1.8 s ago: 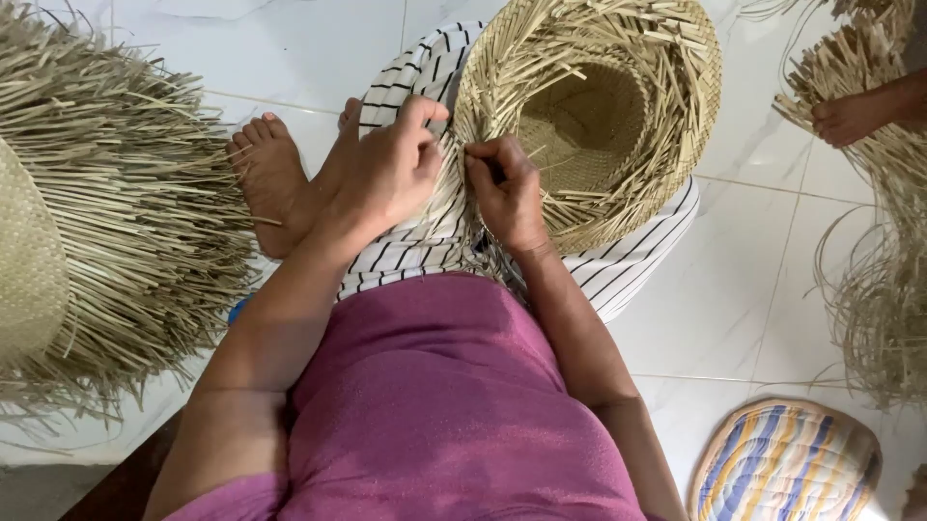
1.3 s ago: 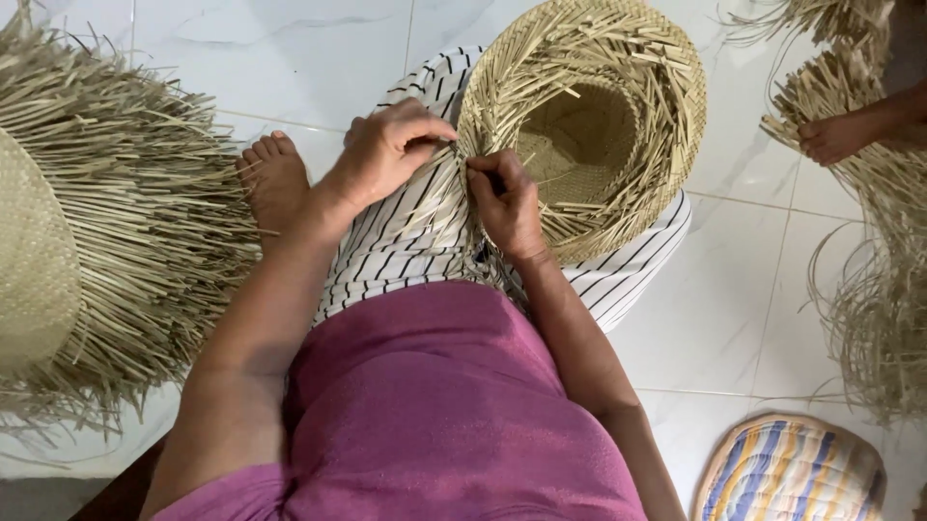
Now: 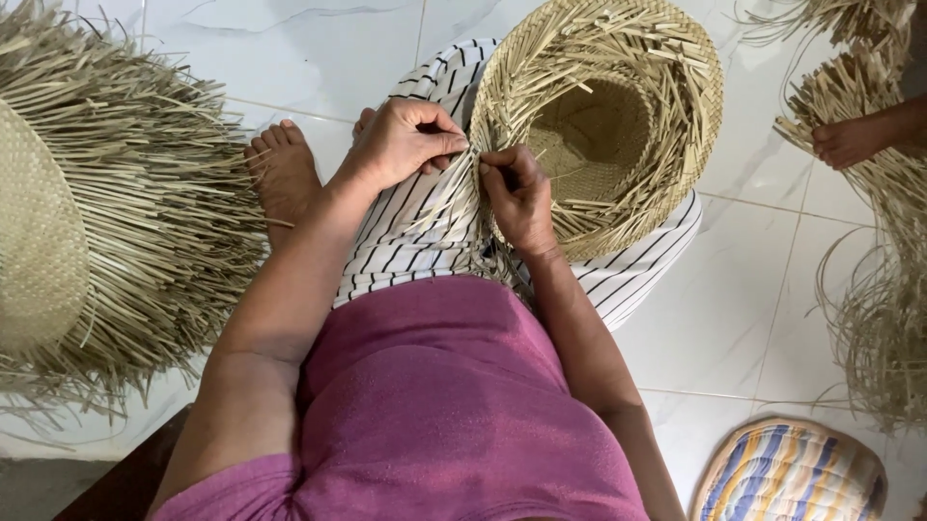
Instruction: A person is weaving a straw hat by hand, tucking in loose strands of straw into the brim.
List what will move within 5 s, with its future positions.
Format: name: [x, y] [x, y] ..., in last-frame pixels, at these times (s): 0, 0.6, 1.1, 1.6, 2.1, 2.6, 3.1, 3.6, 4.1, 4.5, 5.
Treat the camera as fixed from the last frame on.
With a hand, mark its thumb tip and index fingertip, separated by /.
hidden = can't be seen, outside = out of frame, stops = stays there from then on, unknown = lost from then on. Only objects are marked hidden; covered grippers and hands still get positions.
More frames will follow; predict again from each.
left hand: [463, 142]/[460, 135] [468, 143]/[463, 138] [448, 125]/[433, 109] [486, 131]/[478, 135] [479, 124]/[473, 134] [479, 125]/[480, 127] [472, 115]/[469, 126] [463, 78]/[459, 122] [480, 86]/[469, 108] [479, 60]/[468, 92] [490, 51]/[469, 88]
right hand: [483, 170]/[481, 162] [482, 171]/[482, 166] [485, 172]/[481, 159] [487, 153]/[488, 147] [495, 178]/[486, 139] [504, 199]/[490, 162] [497, 200]/[486, 162] stops

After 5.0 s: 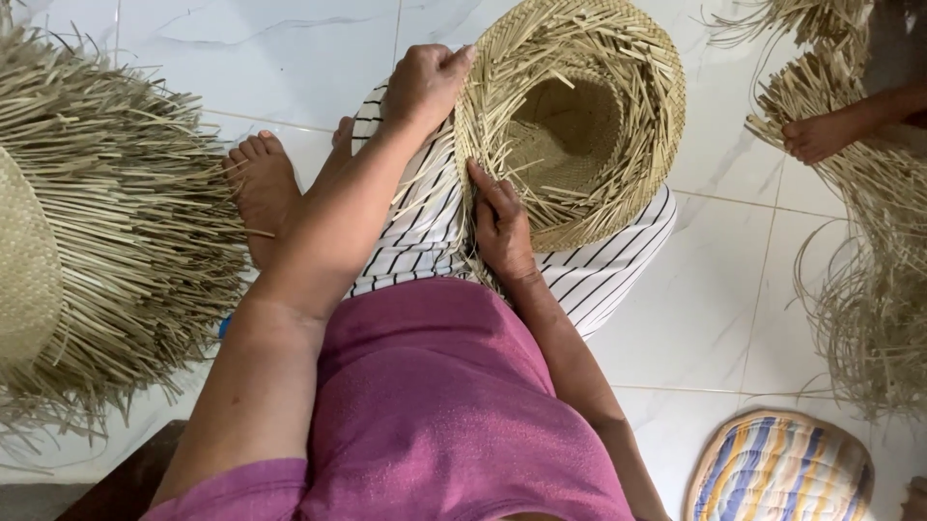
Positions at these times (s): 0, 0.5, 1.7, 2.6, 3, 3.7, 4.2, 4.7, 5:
woven straw hat with partly finished brim: [568, 124] [561, 120] [565, 117] [571, 117] [577, 116] [570, 167] [560, 206] [612, 139] [605, 192]
left hand: [468, 51]/[449, 88] [452, 125]/[451, 137] [447, 139]/[425, 98] [514, 144]/[467, 118] [417, 138]/[417, 152] [444, 202]/[431, 154] [442, 252]/[463, 253] [498, 254]/[533, 244] [500, 216]/[491, 181]
right hand: [482, 202]/[470, 165] [574, 187]/[608, 159] [499, 145]/[491, 117] [528, 175]/[543, 156] [565, 199]/[567, 204] [522, 237]/[524, 227] [573, 265]/[553, 288] [620, 253]/[637, 235] [628, 256]/[619, 259]

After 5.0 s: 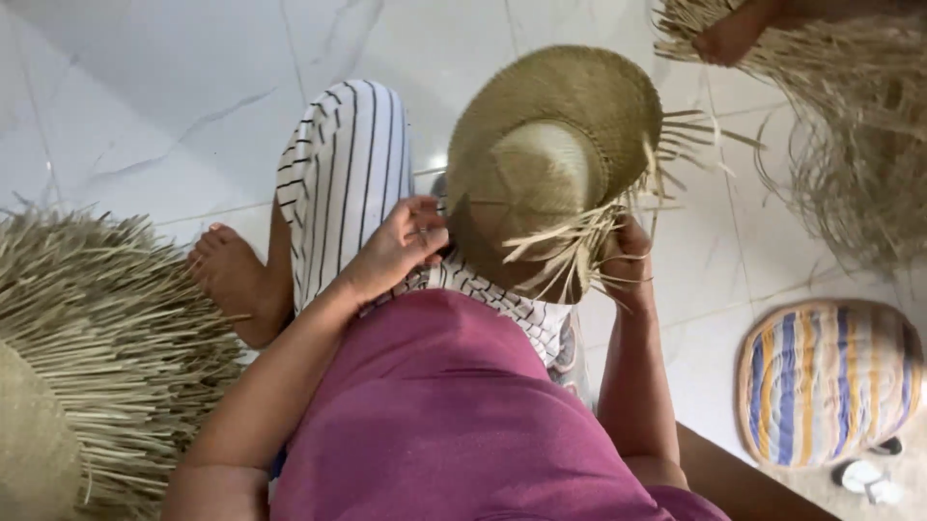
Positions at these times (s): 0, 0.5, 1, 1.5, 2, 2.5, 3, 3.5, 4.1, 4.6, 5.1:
woven straw hat with partly finished brim: [550, 166] [525, 176] [444, 144] [449, 136] [462, 159] [483, 131] [478, 117] [471, 173] [476, 171] [483, 152] [501, 152]
left hand: [446, 235]/[435, 201] [316, 143]/[416, 147] [353, 207]/[363, 164] [320, 205]/[330, 169] [306, 202]/[321, 174] [396, 155]/[370, 140] [371, 149]/[365, 118] [390, 244]/[377, 214] [400, 186]/[400, 180] [410, 207]/[423, 202] [423, 206]/[436, 199]
right hand: [600, 219]/[591, 226] [520, 248]/[524, 240] [487, 266]/[472, 247] [517, 224]/[499, 193] [472, 249]/[461, 233] [562, 187]/[590, 169] [568, 195]/[574, 177] [572, 225]/[579, 209] [577, 241]/[599, 214] [455, 249]/[438, 223] [458, 252]/[445, 232]

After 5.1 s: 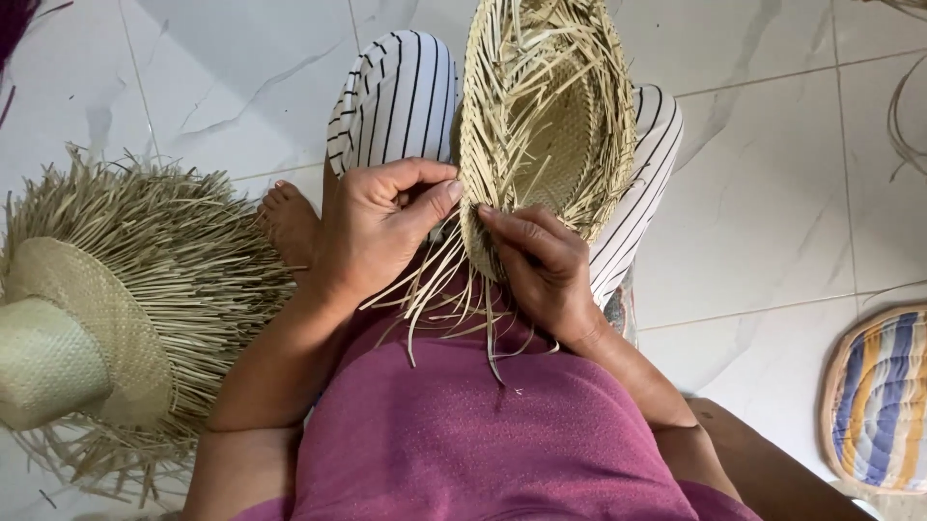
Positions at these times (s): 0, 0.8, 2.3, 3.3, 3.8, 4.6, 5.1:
woven straw hat with partly finished brim: [546, 127] [534, 128] [524, 131] [508, 136] stops
left hand: [456, 189]/[470, 181] [466, 201]/[463, 191] [436, 215]/[465, 209] [443, 213]/[448, 207] [419, 191]/[421, 196] [425, 191]/[423, 185] [425, 190]/[421, 184]
right hand: [496, 237]/[482, 216] [493, 236]/[485, 218] [492, 239]/[482, 223] [469, 215]/[468, 201] [458, 214]/[456, 200] stops

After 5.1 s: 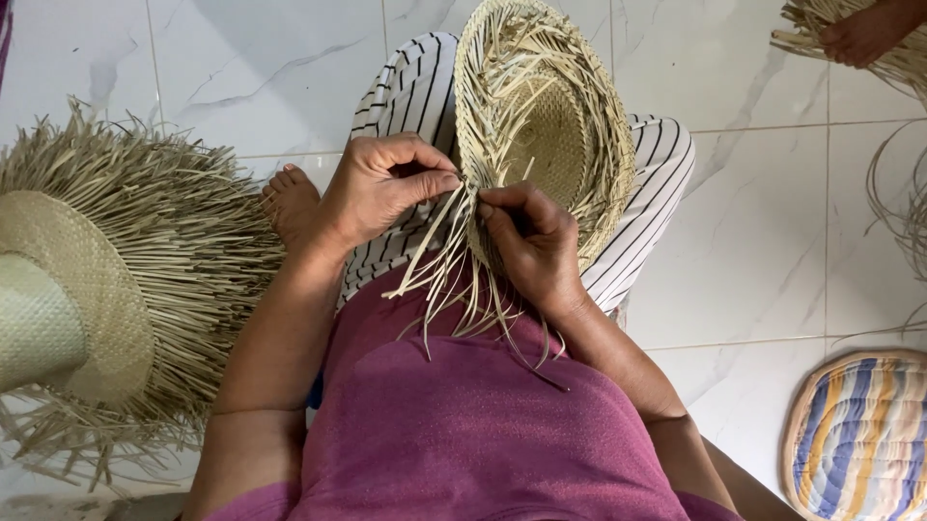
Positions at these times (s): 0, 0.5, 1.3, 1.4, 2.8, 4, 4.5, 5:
woven straw hat with partly finished brim: [543, 133] [543, 131] [545, 144] [546, 136] [553, 140] [540, 124] [559, 123] [551, 124]
left hand: [459, 179]/[455, 172] [462, 185]/[453, 175] [408, 130]/[416, 159] [424, 136]/[435, 146] [458, 155]/[456, 154] [416, 125]/[391, 181] [443, 130]/[443, 154] [430, 147]/[439, 159]
right hand: [484, 210]/[482, 196] [484, 214]/[482, 198] [460, 182]/[450, 162] [451, 179]/[443, 160] [454, 192]/[443, 168] [518, 262]/[484, 228] stops

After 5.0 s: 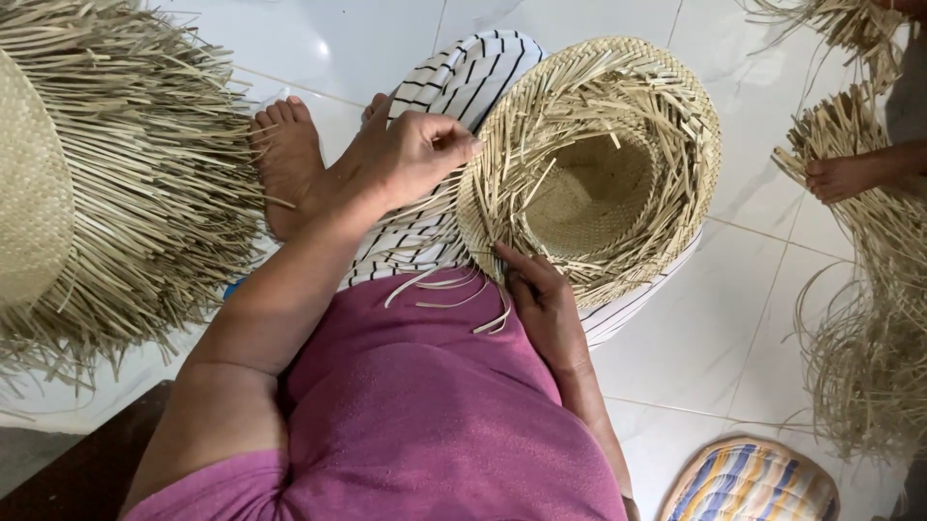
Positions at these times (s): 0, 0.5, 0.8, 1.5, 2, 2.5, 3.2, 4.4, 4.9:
woven straw hat with partly finished brim: [589, 177] [591, 178] [592, 179] [602, 179] stops
left hand: [469, 145]/[472, 160] [478, 165]/[468, 170] [484, 184]/[480, 175] [482, 174]/[493, 161] [493, 175]/[494, 170] [480, 188]/[503, 182] [479, 194]/[503, 189] [498, 192]/[509, 194] [486, 182]/[480, 186]
right hand: [509, 284]/[492, 247] [512, 286]/[495, 247] [528, 264]/[537, 236] [500, 235]/[500, 206] [504, 233]/[504, 208] [501, 232]/[501, 207] [509, 226]/[509, 216] [505, 220]/[510, 208] [499, 219]/[504, 210]

